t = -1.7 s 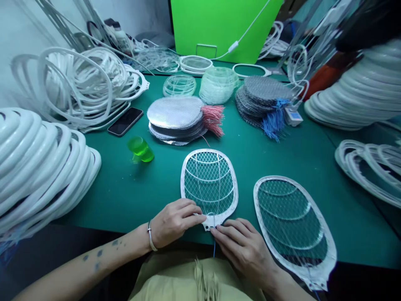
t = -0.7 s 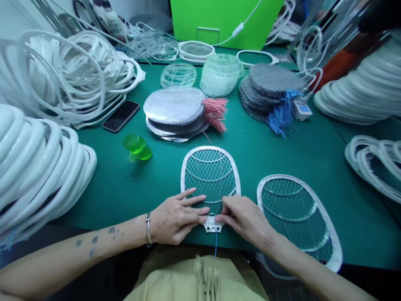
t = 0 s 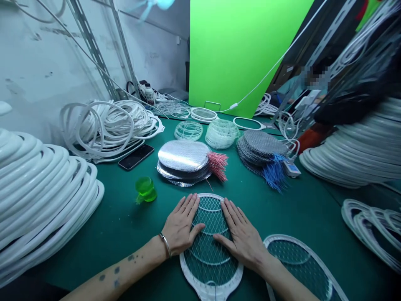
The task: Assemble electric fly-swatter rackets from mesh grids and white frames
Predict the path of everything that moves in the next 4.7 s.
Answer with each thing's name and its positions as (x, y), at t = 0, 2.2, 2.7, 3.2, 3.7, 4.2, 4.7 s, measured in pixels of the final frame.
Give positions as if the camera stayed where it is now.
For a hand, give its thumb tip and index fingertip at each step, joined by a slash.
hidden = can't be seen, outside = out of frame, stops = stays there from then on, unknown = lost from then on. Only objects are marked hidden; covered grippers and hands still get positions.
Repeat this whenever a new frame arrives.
white racket frame with mesh: (211, 244) (222, 254) stops
fine silver mesh with red wire: (184, 154) (221, 245) (221, 245) (220, 243) stops
left hand: (204, 225)/(202, 199) (193, 257)/(218, 252) (191, 252)/(215, 243) (230, 237)/(226, 210) (228, 238)/(224, 211) (212, 234)/(216, 213) outside
right hand: (216, 233)/(221, 202) (236, 275)/(227, 263) unknown

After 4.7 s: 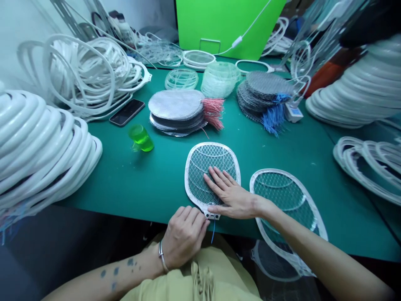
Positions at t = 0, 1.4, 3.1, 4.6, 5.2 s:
white racket frame with mesh: (288, 214) (288, 214) (224, 197) (212, 177) (213, 177)
left hand: (207, 220)/(204, 225) (213, 229)/(213, 236) (209, 176)/(207, 177) (187, 160)/(185, 166) (187, 161)/(184, 168)

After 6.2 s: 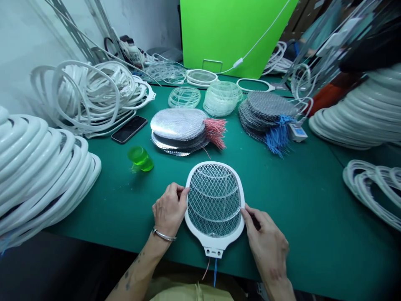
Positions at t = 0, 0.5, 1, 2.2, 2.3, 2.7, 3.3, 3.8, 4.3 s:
green squeeze bottle: (140, 159) (140, 159) (140, 159) (207, 248) (191, 230) (181, 192) (212, 154) (248, 164) (261, 228)
left hand: (187, 188)/(183, 195) (187, 189)/(183, 195) (198, 214)/(198, 178) (210, 262)/(214, 227) (205, 252)/(204, 217) (191, 199)/(184, 176) (219, 163)/(215, 141) (248, 174)/(248, 151) (256, 238)/(270, 211)
right hand: (245, 209)/(245, 209) (242, 209)/(244, 210) (232, 226)/(238, 190) (224, 236)/(235, 189) (224, 236)/(235, 189) (225, 237)/(236, 188) (224, 240)/(235, 189) (222, 247)/(235, 189) (247, 201)/(238, 180)

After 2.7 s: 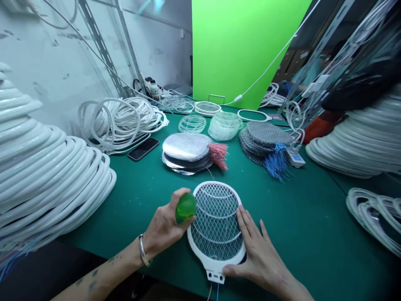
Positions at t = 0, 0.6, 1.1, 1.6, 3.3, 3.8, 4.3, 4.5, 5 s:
white racket frame with mesh: (217, 226) (216, 224) (216, 227) (215, 217) (221, 198) hidden outside outside outside
white racket frame with mesh: (217, 224) (216, 222) (216, 225) (215, 216) (221, 197) hidden outside outside outside
green squeeze bottle: (185, 207) (215, 174) (248, 185) (261, 248) (155, 183) (155, 183) (155, 183) hidden hidden
left hand: (195, 215)/(190, 192) (221, 182)/(218, 163) (248, 195)/(247, 173) (255, 259)/(267, 231) (194, 229)/(194, 210) unknown
right hand: (227, 261)/(237, 209) (226, 263)/(236, 209) (224, 270)/(236, 209) (248, 223)/(238, 200) unknown

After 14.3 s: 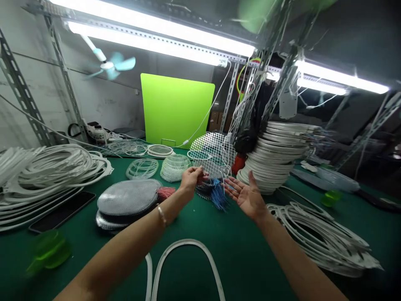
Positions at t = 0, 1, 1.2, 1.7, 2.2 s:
diamond wire mesh with blue wire: (212, 156) (197, 277) (194, 292) (196, 269) outside
left hand: (202, 167)/(202, 171) outside/(160, 269) (163, 272)/(156, 251) (164, 251)/(166, 247) (164, 243)/(164, 246)
right hand: (246, 172)/(229, 177) outside/(211, 283) outside/(208, 297) outside/(203, 289) outside

